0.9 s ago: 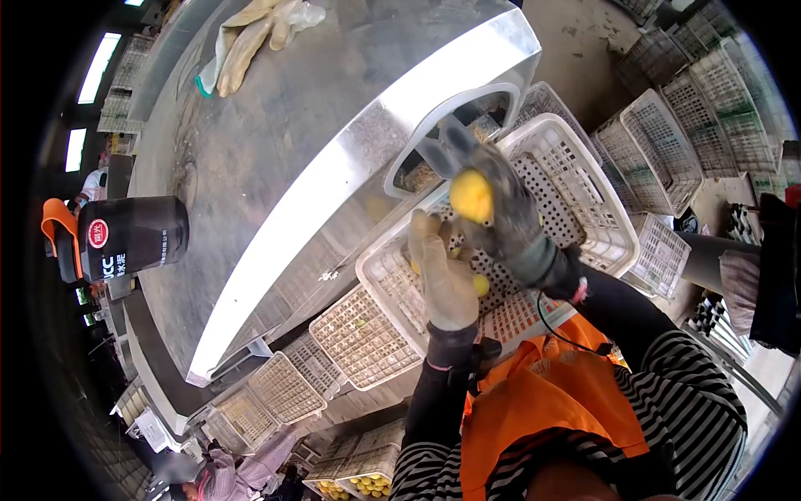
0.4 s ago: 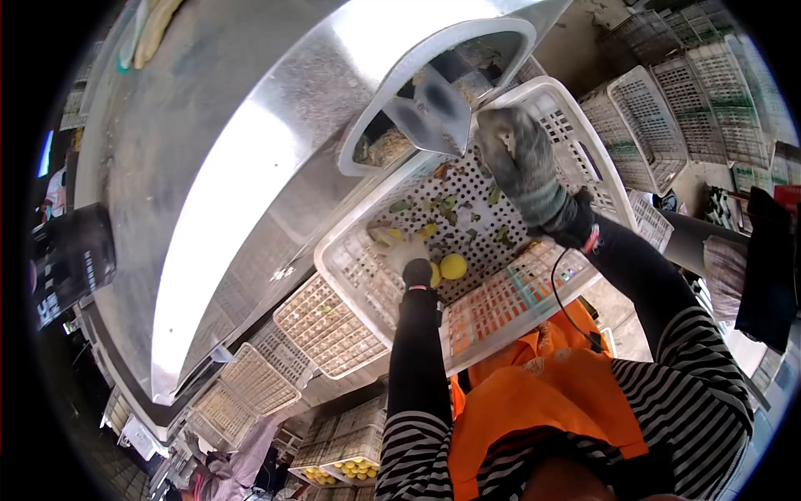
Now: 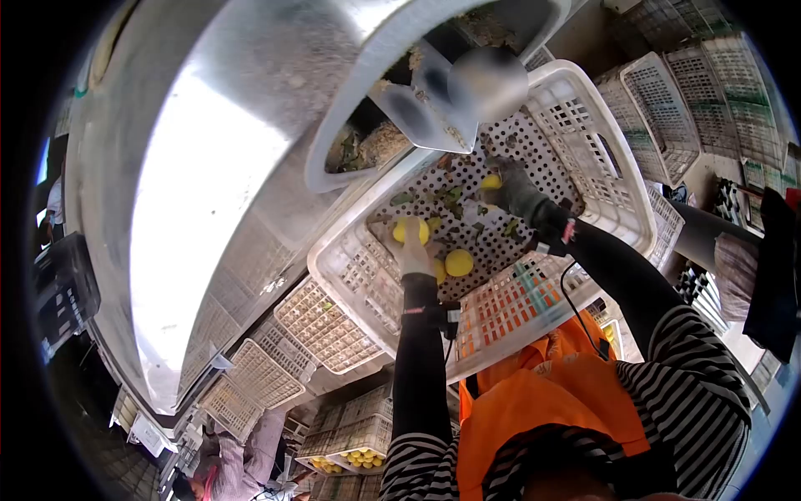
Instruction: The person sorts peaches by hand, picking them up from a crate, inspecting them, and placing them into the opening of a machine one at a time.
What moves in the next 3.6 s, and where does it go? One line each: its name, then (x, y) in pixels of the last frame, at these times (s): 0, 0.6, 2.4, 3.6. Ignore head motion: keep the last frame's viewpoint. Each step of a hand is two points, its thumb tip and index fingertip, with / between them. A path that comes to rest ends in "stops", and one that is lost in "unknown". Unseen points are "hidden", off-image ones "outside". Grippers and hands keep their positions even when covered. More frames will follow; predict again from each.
yellow peach: (411, 232) (420, 277) hidden hidden
yellow peach: (492, 187) (483, 283) hidden hidden
yellow-green peach: (436, 271) hidden (422, 250) (415, 225)
left hand: (413, 219)/(406, 216) (371, 280)/(435, 232) (448, 256)/(428, 237) (363, 247)/(381, 195)
right hand: (478, 199)/(481, 158) (451, 308)/(516, 224) (456, 273)/(438, 232) (409, 247)/(447, 58)

